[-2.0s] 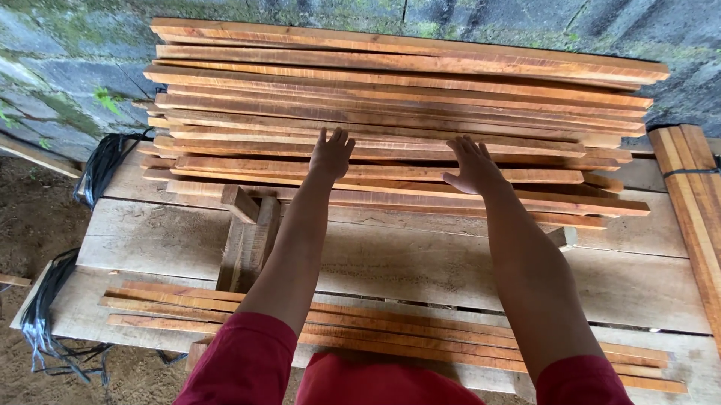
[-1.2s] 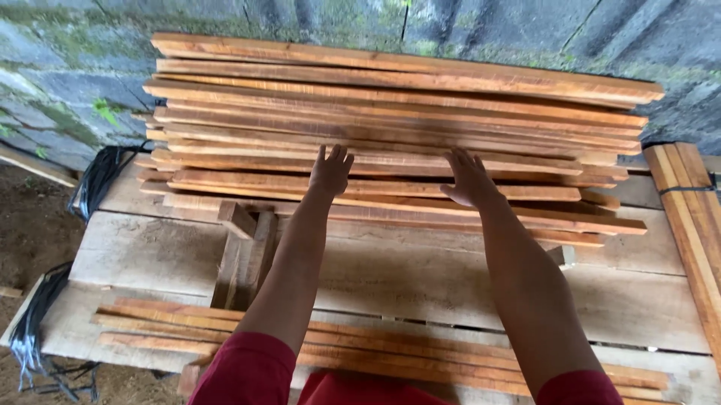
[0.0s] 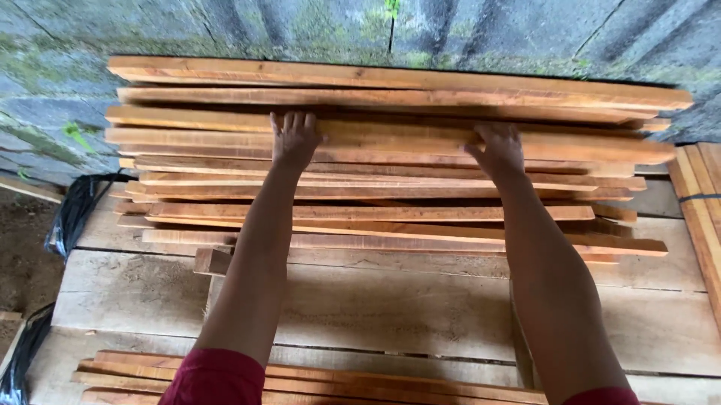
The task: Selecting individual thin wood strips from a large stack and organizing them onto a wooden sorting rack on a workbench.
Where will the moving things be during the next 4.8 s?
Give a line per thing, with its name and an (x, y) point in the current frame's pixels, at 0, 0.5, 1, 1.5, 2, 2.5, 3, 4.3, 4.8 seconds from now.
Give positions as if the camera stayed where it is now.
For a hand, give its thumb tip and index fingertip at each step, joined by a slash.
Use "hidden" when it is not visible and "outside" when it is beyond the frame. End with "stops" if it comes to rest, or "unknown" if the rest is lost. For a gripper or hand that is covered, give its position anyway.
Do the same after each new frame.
thin orange wood strip: (392, 135) (380, 193) (387, 313) (407, 363) (414, 355) (408, 343) (402, 357) (415, 399) (413, 398)
left hand: (326, 139)/(311, 120) (318, 198)/(302, 173) (300, 305)/(280, 288) (324, 351)/(316, 334) (333, 335)/(329, 320) (338, 330)/(330, 307) (318, 347)/(306, 329) (312, 402)/(316, 375) (307, 403)/(310, 381)
right hand: (466, 149)/(475, 130) (468, 218)/(480, 197) (487, 319)/(504, 307) (476, 377)/(488, 360) (494, 348)/(494, 343) (493, 348)/(500, 328) (473, 362)/(493, 345) outside/(510, 391) outside/(508, 385)

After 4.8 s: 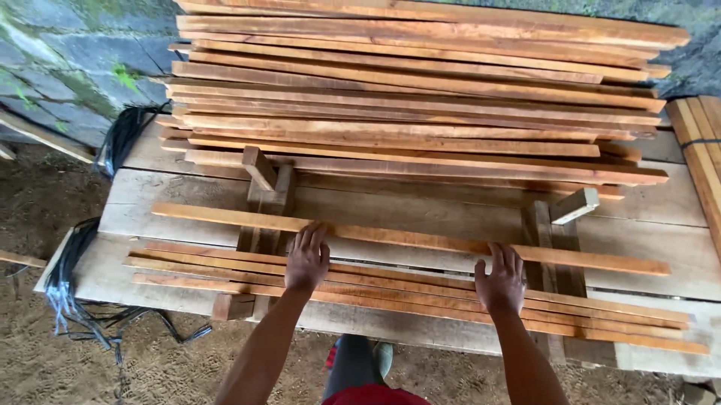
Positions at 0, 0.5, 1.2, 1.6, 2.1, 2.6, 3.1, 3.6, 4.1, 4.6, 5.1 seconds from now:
thin orange wood strip: (408, 239) (407, 245) (405, 252) (407, 261) (401, 259) (401, 270) (404, 272) (399, 270) (396, 255) (391, 275) (391, 275)
thin orange wood strip: (424, 159) (424, 159) (424, 159) (424, 159) (424, 159) (424, 159) (424, 159) (424, 159) (424, 159) (424, 159) (400, 130)
left hand: (322, 244)/(326, 227) (324, 246)/(326, 227) (329, 241)/(321, 239) (328, 241)/(321, 241) (326, 240)/(324, 246) (330, 264)/(321, 255) (329, 266)/(320, 261) (326, 263)/(318, 257) (322, 229)/(317, 238) (329, 207)/(322, 205) (339, 172)/(338, 152)
right hand: (480, 265)/(489, 244) (476, 261)/(487, 254) (468, 268)/(482, 259) (462, 267)/(481, 262) (461, 261)/(474, 268) (470, 296)/(484, 273) (483, 288)/(496, 277) (484, 283)/(497, 276) (498, 252)/(506, 265) (472, 211)/(477, 206) (452, 178)/(467, 162)

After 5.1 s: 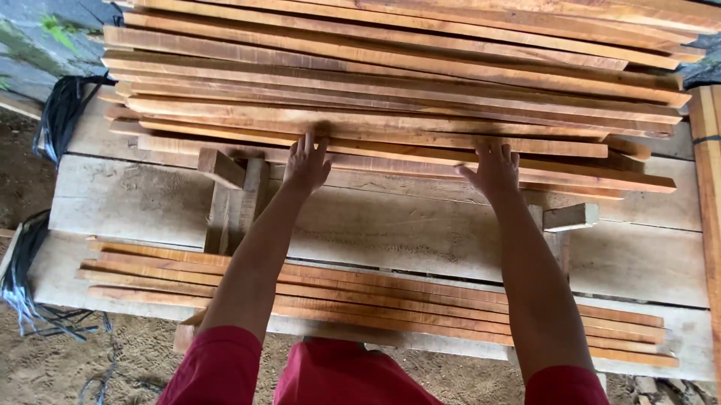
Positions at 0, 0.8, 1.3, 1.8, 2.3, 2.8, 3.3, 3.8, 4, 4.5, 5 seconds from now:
thin orange wood strip: (403, 152) (439, 158) (418, 222) (421, 254) (416, 255) (413, 265) (406, 275) (400, 274) (401, 272) (416, 283) (414, 291)
left hand: (327, 164)/(325, 140) (304, 147)/(301, 135) (312, 199)/(290, 182) (339, 228)/(330, 205) (333, 219)/(327, 204) (327, 238)/(325, 212) (319, 252)/(318, 237) (326, 244)/(325, 240) (328, 245)/(326, 243) (329, 259)/(326, 262) (327, 266)/(326, 269)
right hand: (459, 170)/(477, 151) (487, 165)/(501, 146) (490, 209)/(515, 203) (473, 256)/(492, 228) (484, 239)/(486, 224) (477, 250)/(484, 236) (471, 259)/(490, 253) (473, 261)/(481, 263) (464, 264)/(478, 251) (479, 264)/(481, 268) (441, 294)/(450, 287)

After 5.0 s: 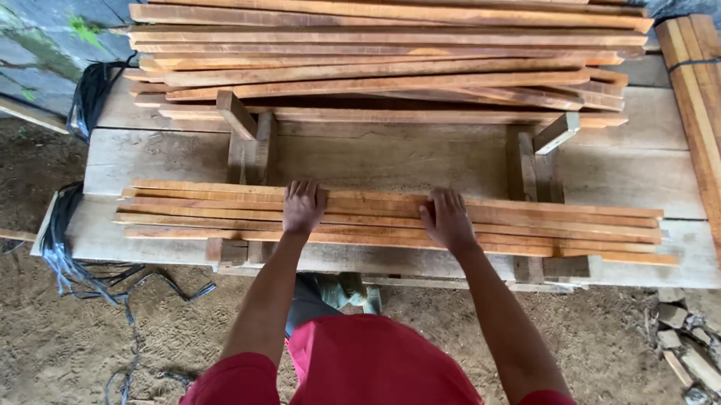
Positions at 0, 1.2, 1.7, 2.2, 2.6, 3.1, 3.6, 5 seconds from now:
thin orange wood strip: (394, 197) (397, 174) stops
thin tan wood strip: (389, 36) (389, 36) (389, 36) (390, 42) (389, 50) (395, 124) (402, 152) (405, 147)
left hand: (318, 188)/(318, 193) (317, 176)/(316, 186) (325, 66)/(318, 67) (339, 60)/(318, 35) (329, 68)/(312, 43) (325, 133)/(302, 122) (334, 166)/(326, 136) (323, 156)/(321, 138)
right hand: (422, 208)/(430, 201) (442, 181)/(451, 192) (468, 83)/(477, 85) (455, 66)/(474, 39) (462, 78)/(477, 46) (471, 139)/(493, 131) (456, 174)/(471, 151) (463, 153)/(474, 147)

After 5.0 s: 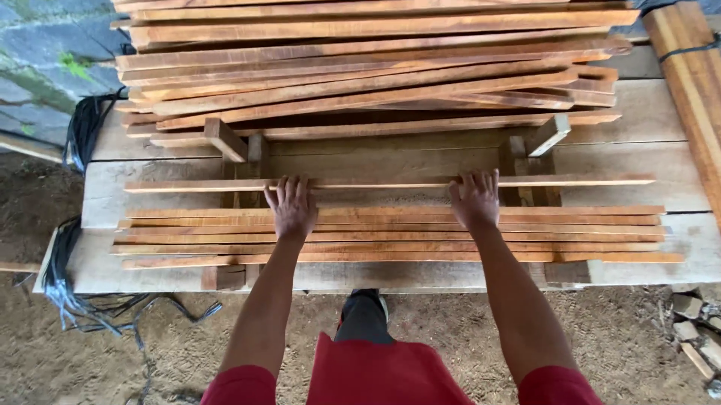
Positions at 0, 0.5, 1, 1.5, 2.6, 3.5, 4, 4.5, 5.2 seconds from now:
thin tan wood strip: (390, 182) (385, 189) (378, 202) (386, 201) stops
thin reddish-brown wood strip: (376, 64) (376, 64) (376, 64) (376, 64) (376, 64) (379, 59) (380, 90) (371, 159) (384, 176)
left hand: (309, 195)/(306, 177) (309, 194)/(307, 183) (307, 203)/(304, 200) (309, 204)/(306, 199) (318, 187)/(306, 202) (321, 91)/(310, 71) (305, 122)/(290, 103) (298, 183)/(282, 173) (318, 174)/(304, 171)
right hand: (451, 182)/(461, 175) (455, 191)/(465, 185) (449, 202)/(458, 200) (440, 207)/(456, 197) (447, 190)/(460, 205) (459, 89)/(467, 62) (454, 117)/(472, 94) (455, 175)/(466, 162) (447, 175)/(454, 169)

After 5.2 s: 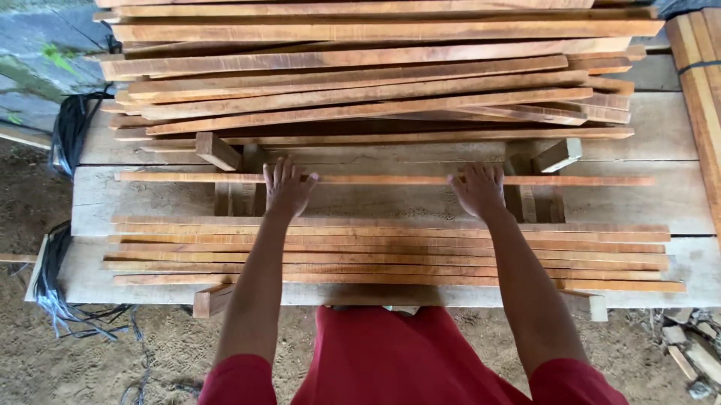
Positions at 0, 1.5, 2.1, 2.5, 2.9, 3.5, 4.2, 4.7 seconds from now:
thin reddish-brown wood strip: (385, 179) (382, 200) (378, 197) (380, 202) (380, 204) (390, 187) stops
left hand: (317, 173)/(303, 168) (312, 190)/(309, 186) (306, 178)/(307, 191) (305, 182)/(306, 191) (310, 182)/(308, 192) (313, 210)/(306, 192) (307, 214)/(303, 195) (305, 213)/(303, 196)
right hand: (451, 176)/(457, 169) (464, 183)/(470, 191) (455, 183)/(464, 193) (458, 180)/(463, 192) (457, 182)/(462, 190) (439, 193)/(452, 184) (445, 197)/(459, 190) (447, 195)/(453, 191)

